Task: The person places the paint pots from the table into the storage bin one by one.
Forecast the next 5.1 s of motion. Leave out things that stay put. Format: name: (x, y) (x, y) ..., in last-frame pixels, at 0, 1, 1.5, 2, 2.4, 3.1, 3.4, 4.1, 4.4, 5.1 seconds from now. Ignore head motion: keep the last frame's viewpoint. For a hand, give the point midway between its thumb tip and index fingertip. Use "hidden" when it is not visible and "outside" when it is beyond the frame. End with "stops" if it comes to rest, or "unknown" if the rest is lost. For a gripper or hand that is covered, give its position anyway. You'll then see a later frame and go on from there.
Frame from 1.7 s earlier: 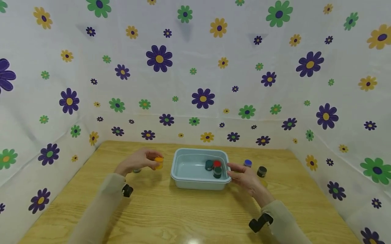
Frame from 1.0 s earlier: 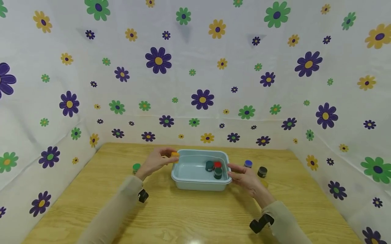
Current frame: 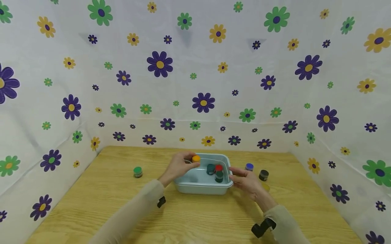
orange-lidded paint pot: (196, 161) (203, 172) (206, 176) (208, 176) stops
left hand: (200, 160) (207, 171) (209, 174) (210, 174) (211, 173) (207, 167) (204, 160) (178, 152) (169, 156) (149, 160)

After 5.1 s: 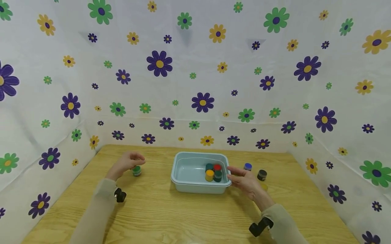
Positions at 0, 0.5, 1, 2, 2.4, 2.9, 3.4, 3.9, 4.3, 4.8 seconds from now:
green-lidded paint pot: (137, 171) (137, 171) (136, 171) (146, 164) (152, 161) (160, 157) (171, 154) (179, 154) (186, 156) (194, 161)
left hand: (148, 159) (144, 163) (142, 168) (152, 162) (157, 157) (166, 153) (176, 152) (184, 153) (190, 154) (198, 158)

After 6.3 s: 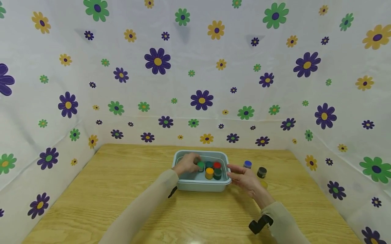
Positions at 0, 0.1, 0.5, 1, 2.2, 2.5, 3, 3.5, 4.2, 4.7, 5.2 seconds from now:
magenta-lidded paint pot: hidden hidden hidden hidden (248, 185) (248, 185) (248, 185) (247, 185) (244, 185) (240, 177) (237, 164)
left hand: (202, 164) (202, 163) (202, 163) (204, 158) (186, 161) (180, 163) stops
right hand: (227, 167) (227, 167) (227, 167) (227, 167) (242, 164) (243, 170) (244, 176) (245, 179) (242, 183) (239, 176) (235, 162)

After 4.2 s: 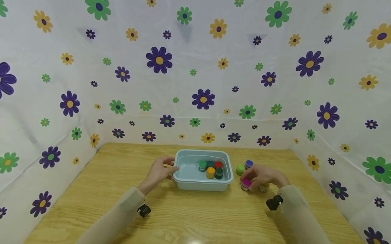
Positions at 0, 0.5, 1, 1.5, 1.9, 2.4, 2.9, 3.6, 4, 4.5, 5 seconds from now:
magenta-lidded paint pot: (246, 184) (241, 177) (239, 163) (227, 160) (216, 162) (208, 165) (205, 167) (203, 171) stops
right hand: (244, 182) (240, 176) (237, 161) (224, 159) (214, 160) (207, 163) (203, 166) (202, 169) (201, 170) (201, 169) (205, 165)

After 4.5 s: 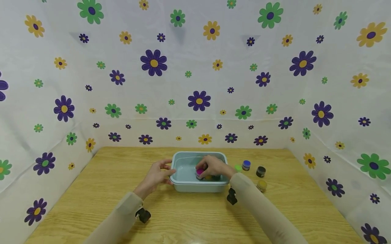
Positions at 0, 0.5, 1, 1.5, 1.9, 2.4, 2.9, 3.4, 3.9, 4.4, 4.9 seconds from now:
lime green paint pot: (238, 169) (238, 169) (238, 169) (238, 169) (238, 169) (238, 169) (236, 171) (235, 172) (234, 164) (233, 157) (224, 155)
right hand: (199, 171) (202, 166) (210, 161) (225, 155) (233, 158) (235, 164) (235, 166) (233, 169) (231, 162) (230, 154) (222, 151)

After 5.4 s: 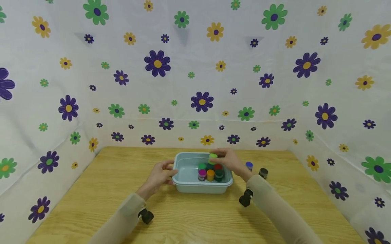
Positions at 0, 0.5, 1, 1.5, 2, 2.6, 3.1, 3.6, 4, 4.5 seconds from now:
lime green paint pot: (213, 159) (208, 161) (200, 162) (194, 167) stops
right hand: (210, 155) (205, 158) (199, 159) (194, 164) (193, 166) (194, 166) (195, 164) (198, 157) (203, 158) (213, 159)

